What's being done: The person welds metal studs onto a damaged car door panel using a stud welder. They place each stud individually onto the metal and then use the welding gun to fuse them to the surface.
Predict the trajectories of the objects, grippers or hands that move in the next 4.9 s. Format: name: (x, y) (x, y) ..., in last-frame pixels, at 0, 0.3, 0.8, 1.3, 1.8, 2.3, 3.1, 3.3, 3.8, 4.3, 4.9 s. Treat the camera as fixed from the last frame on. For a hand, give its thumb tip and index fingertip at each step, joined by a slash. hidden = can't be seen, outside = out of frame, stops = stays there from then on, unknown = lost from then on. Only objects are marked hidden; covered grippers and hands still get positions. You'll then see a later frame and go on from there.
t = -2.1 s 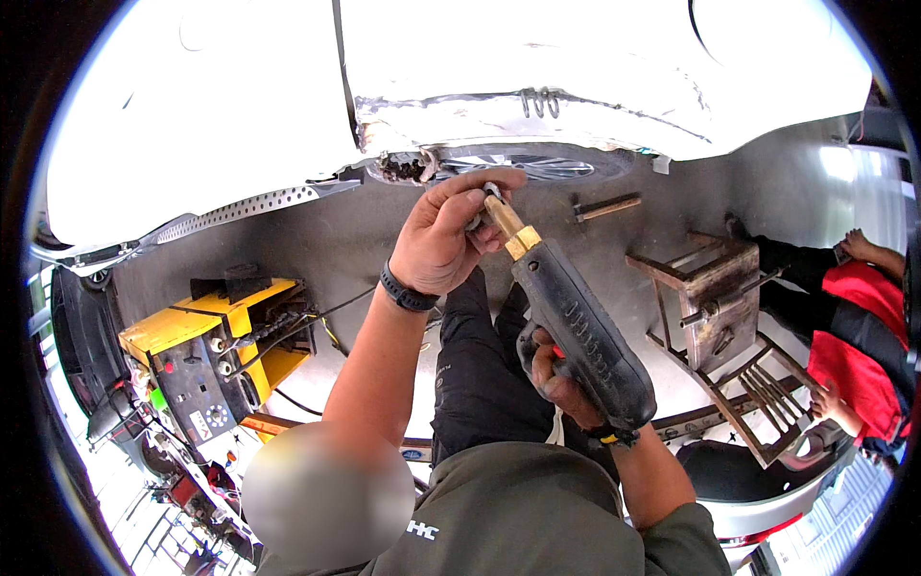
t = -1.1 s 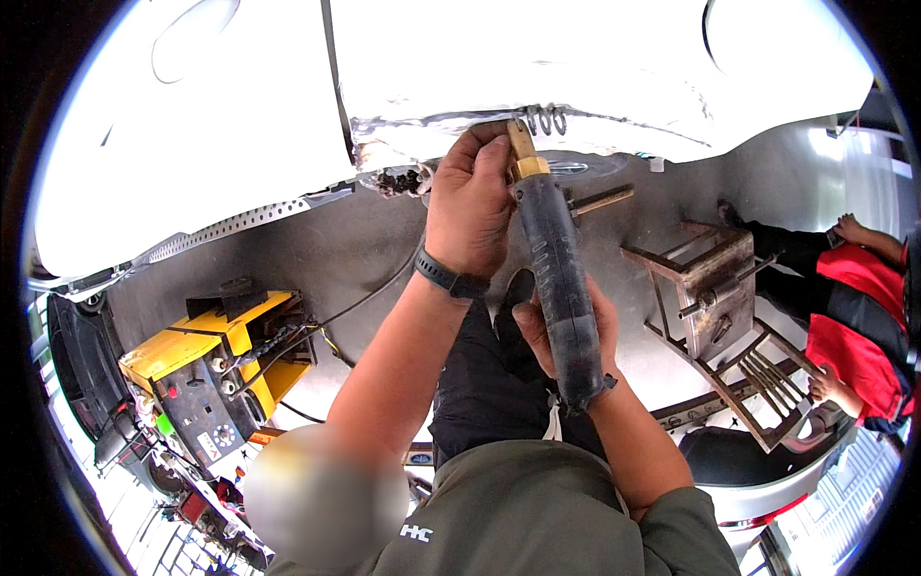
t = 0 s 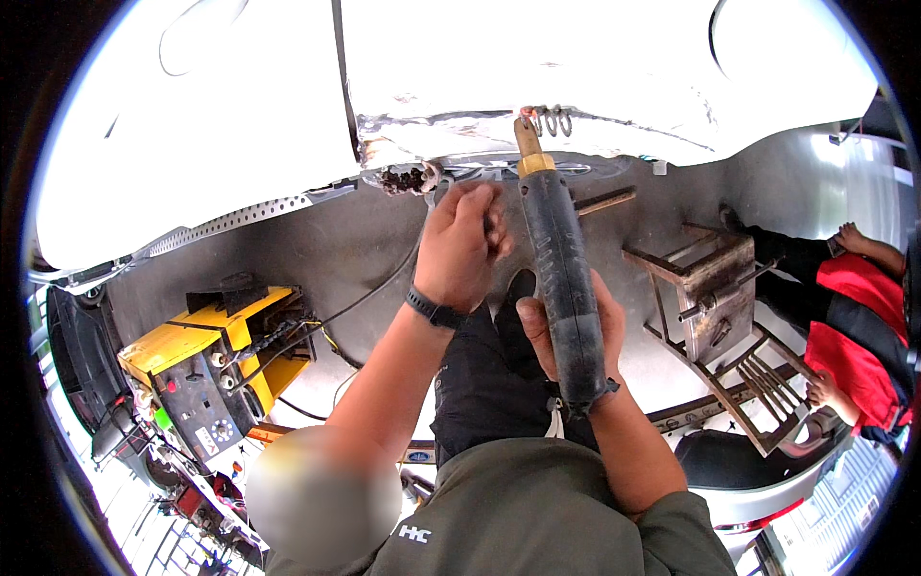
black stud welding gun with brass tip: (561, 279) (563, 288) (568, 339) (563, 337) (561, 283) (554, 279) (547, 279) (552, 278) (558, 288) (558, 287) (563, 336)
handful of metal ring washers: hidden (473, 261) (471, 215) (468, 226) hidden hidden hidden hidden (459, 237) (491, 207) (477, 223)
metal ring washer: hidden hidden (481, 198) (479, 198) (494, 132) (507, 118) stops
metal ring washer: hidden hidden hidden hidden hidden hidden hidden hidden (464, 216) (492, 176) (475, 192)
left hand: (482, 190)/(500, 188) (467, 240)/(489, 230) (466, 192)/(487, 186) (459, 193)/(483, 198) (478, 140)/(499, 141) (488, 125)/(501, 141) (490, 129)/(503, 145) (473, 161)/(498, 164) (456, 226)/(474, 204) (480, 174)/(509, 175) (500, 209)/(497, 187)
right hand: (518, 313)/(546, 281) (521, 329)/(544, 289) (532, 379)/(544, 353) (525, 380)/(532, 352) (524, 311)/(532, 286) (508, 316)/(532, 275) (515, 308)/(533, 284) (510, 313)/(535, 275) (517, 323)/(539, 281) (515, 325)/(537, 281) (519, 374)/(533, 334)

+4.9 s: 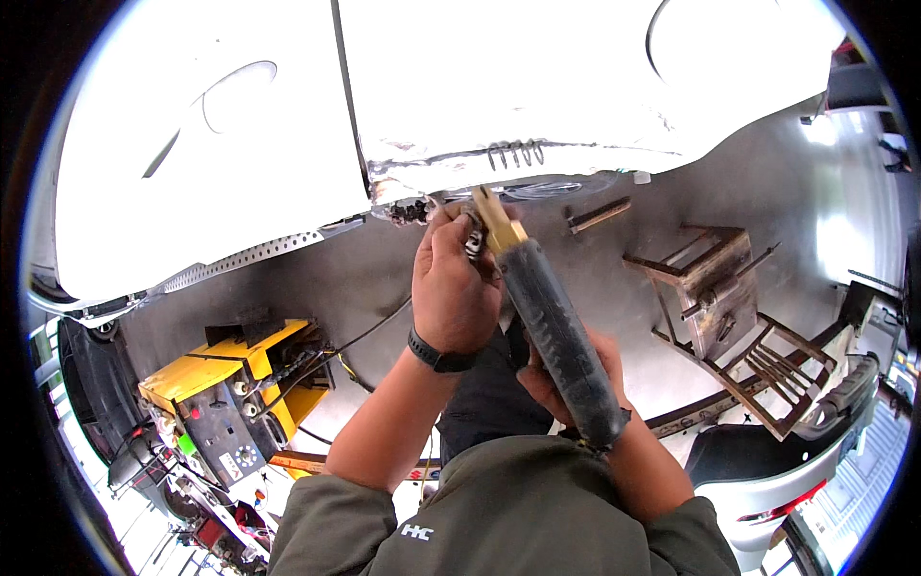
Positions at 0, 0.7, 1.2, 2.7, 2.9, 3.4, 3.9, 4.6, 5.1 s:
black stud welding gun with brass tip: (557, 334) (561, 335) (536, 286) (520, 288) (518, 289) (514, 289) (544, 365) (579, 354) (494, 370)
handful of metal ring washers: (473, 242) (460, 255) hidden hidden hidden hidden (447, 365) (380, 262) (423, 261)
metal ring washer: (472, 216) (460, 222) (476, 161) stops
left hand: (492, 229)/(487, 210) (448, 222)/(473, 220) (474, 169)/(487, 168) (467, 165)/(488, 169) (466, 166)/(488, 169) (473, 177)/(486, 180) (446, 356)/(454, 342) (388, 253)/(397, 237) (424, 240)/(437, 241)
right hand: (521, 370)/(530, 334) (538, 360)/(535, 340) (500, 324)/(516, 287) (502, 307)/(519, 281) (508, 310)/(515, 282) (503, 305)/(511, 277) (543, 382)/(546, 353) (569, 374)/(582, 351) (473, 401)/(488, 371)

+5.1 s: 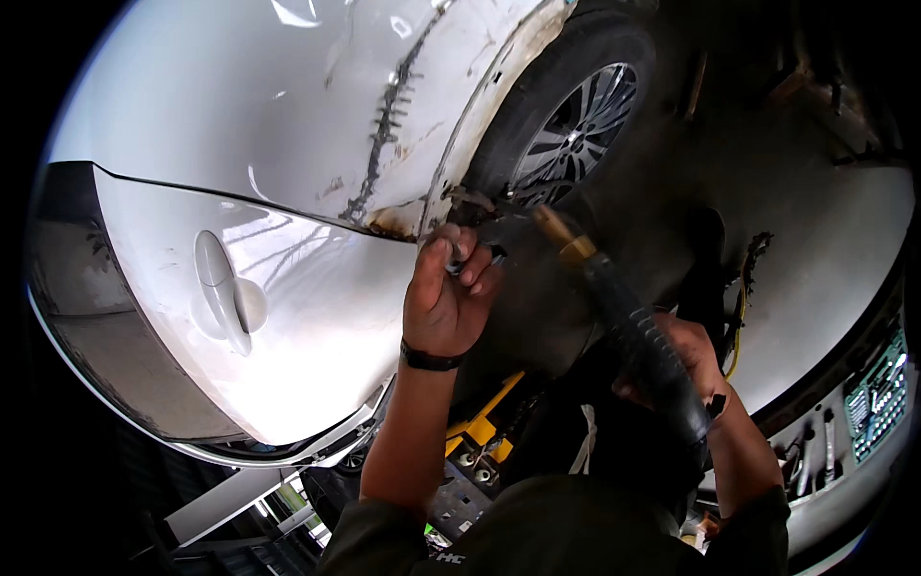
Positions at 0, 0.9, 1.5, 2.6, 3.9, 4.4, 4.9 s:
black stud welding gun with brass tip: (636, 334) (590, 317) (560, 266) (553, 212) (611, 271) (698, 237) (735, 166)
handful of metal ring washers: (455, 262) (468, 251) hidden hidden (485, 297) hidden hidden
metal ring washer: hidden (463, 223) (411, 202) (370, 156) stops
left hand: (440, 242)/(451, 234) (450, 228)/(468, 219) (432, 205)/(449, 197) (394, 173)/(407, 183) (475, 273)/(487, 271) (402, 286)/(408, 276) (412, 265)/(388, 251)
right hand: (626, 389)/(627, 339) (578, 388)/(572, 340) (562, 315)/(553, 283) (549, 275)/(537, 228) (603, 306)/(604, 287) (707, 242)/(697, 227) (735, 158)/(734, 150)

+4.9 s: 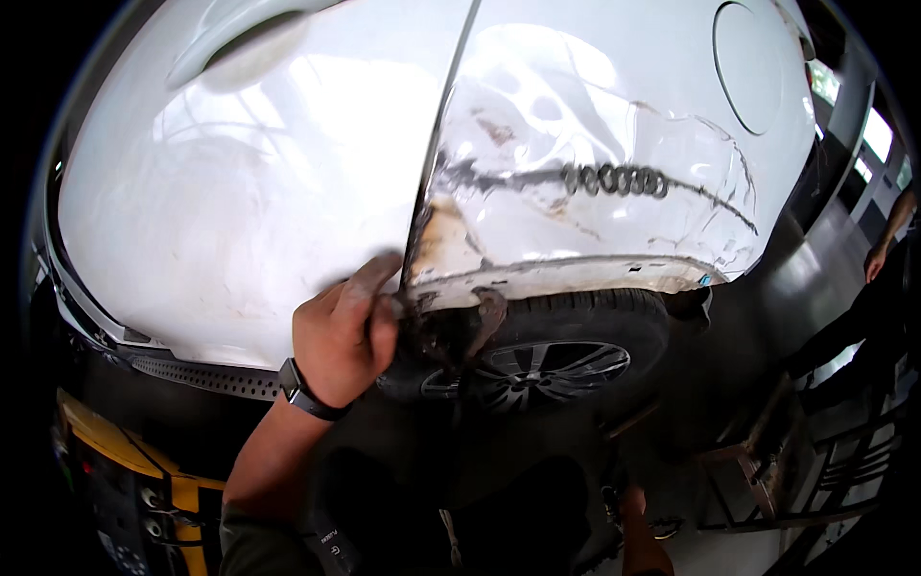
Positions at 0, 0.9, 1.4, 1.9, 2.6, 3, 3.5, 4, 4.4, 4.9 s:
black stud welding gun with brass tip: (616, 497) hidden hidden (629, 477) (557, 470) (546, 474) (552, 471) (570, 477) (617, 376) (598, 344)
metal ring washer: hidden hidden hidden hidden hidden hidden (472, 395) (503, 393) (488, 225) (503, 192)
left hand: (372, 299)/(388, 255) (448, 281)/(445, 189) (450, 288)/(447, 191) (470, 461)/(485, 448) (449, 440)/(465, 431) (449, 451)/(470, 448) (465, 401)/(474, 400) (487, 395)/(504, 398) (477, 227)/(495, 239) (490, 215)/(500, 222)
right hand: (623, 491)/(625, 485) (602, 515)/(606, 512) (598, 515)/(603, 508) (623, 486)/(627, 473) (574, 480)/(541, 482) (557, 486)/(530, 488) (526, 515)/(526, 477) (532, 523)/(536, 485) (561, 430)/(565, 382) (541, 390)/(556, 352)

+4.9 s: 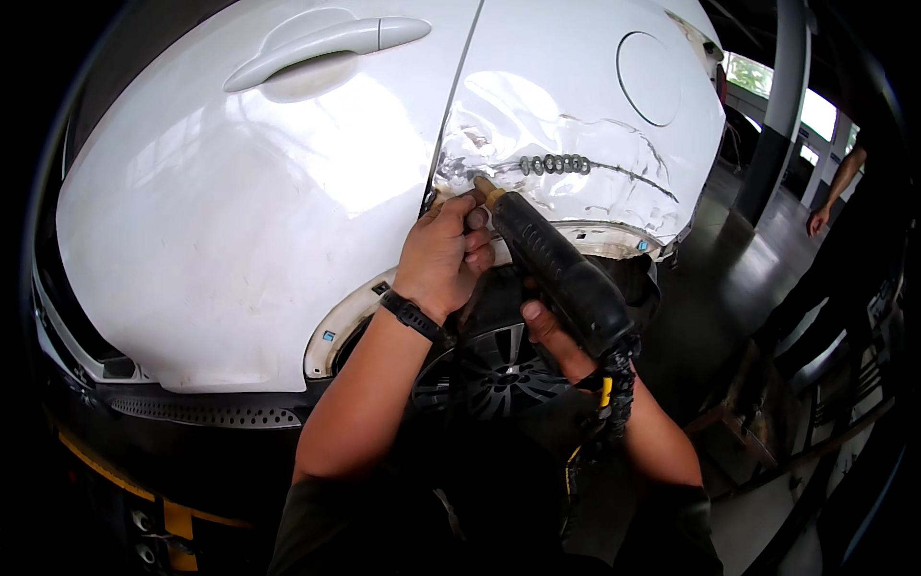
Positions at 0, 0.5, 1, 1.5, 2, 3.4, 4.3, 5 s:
black stud welding gun with brass tip: (558, 271) (579, 268) (574, 271) (567, 275) (571, 273) (600, 245) (603, 347) (602, 400)
metal ring washer: (479, 177) (507, 167) (511, 169) (507, 171) (508, 169) (517, 168) (508, 165) (508, 165)
left hand: (470, 198)/(477, 202) (493, 193)/(511, 187) (495, 193)/(514, 187) (494, 196)/(513, 189) (497, 197)/(513, 190) (502, 200)/(522, 201) (486, 202)/(506, 206) (450, 463)/(451, 451)
right hand: (524, 310)/(529, 287) (543, 302)/(551, 277) (538, 306)/(551, 281) (539, 307)/(549, 276) (543, 308)/(554, 273) (563, 281)/(577, 281) (560, 392)/(574, 350) (581, 446)/(584, 411)

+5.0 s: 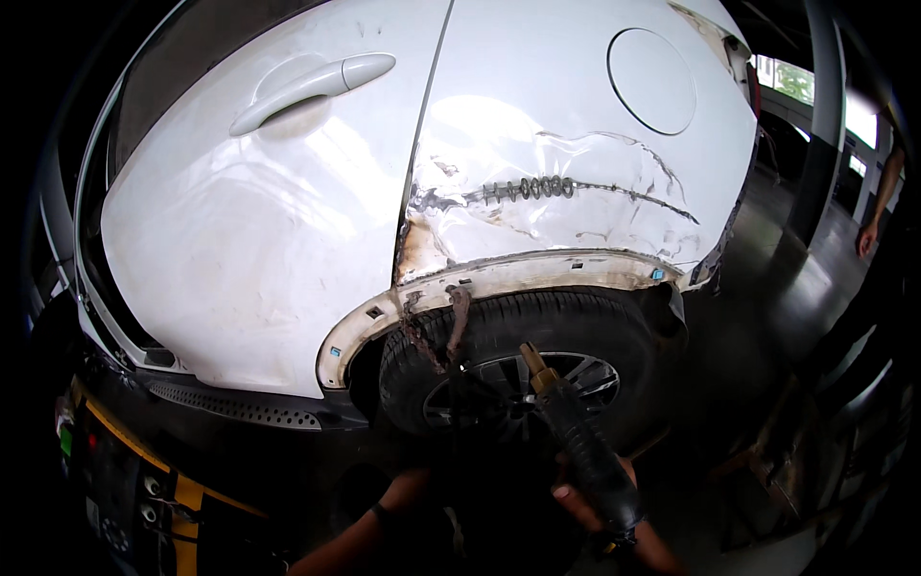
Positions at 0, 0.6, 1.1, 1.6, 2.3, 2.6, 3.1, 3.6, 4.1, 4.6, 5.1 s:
black stud welding gun with brass tip: (584, 446) (586, 446) (592, 449) (574, 452) (567, 448) (562, 442) (553, 326) (542, 304) (544, 300) stops
metal ring washer: hidden hidden (454, 479) (458, 337) (456, 342) (459, 339) (474, 215) (474, 198) (476, 197) (472, 197) (461, 198)
left hand: (446, 484)/(451, 472) (456, 517)/(461, 505) (454, 480)/(468, 474) (440, 326)/(465, 327) (438, 332)/(465, 333) (449, 337)/(481, 331) (463, 229)/(476, 230) (462, 233)/(482, 216) (465, 228)/(488, 214) (468, 230)/(497, 215) (457, 244)/(488, 232)
right hand: (550, 493)/(563, 455) (556, 489)/(567, 457) (562, 493)/(571, 462) (542, 509)/(542, 466) (537, 508)/(525, 476) (535, 510)/(522, 473) (512, 362)/(515, 338) (498, 334)/(510, 316) (497, 336)/(513, 318) stops

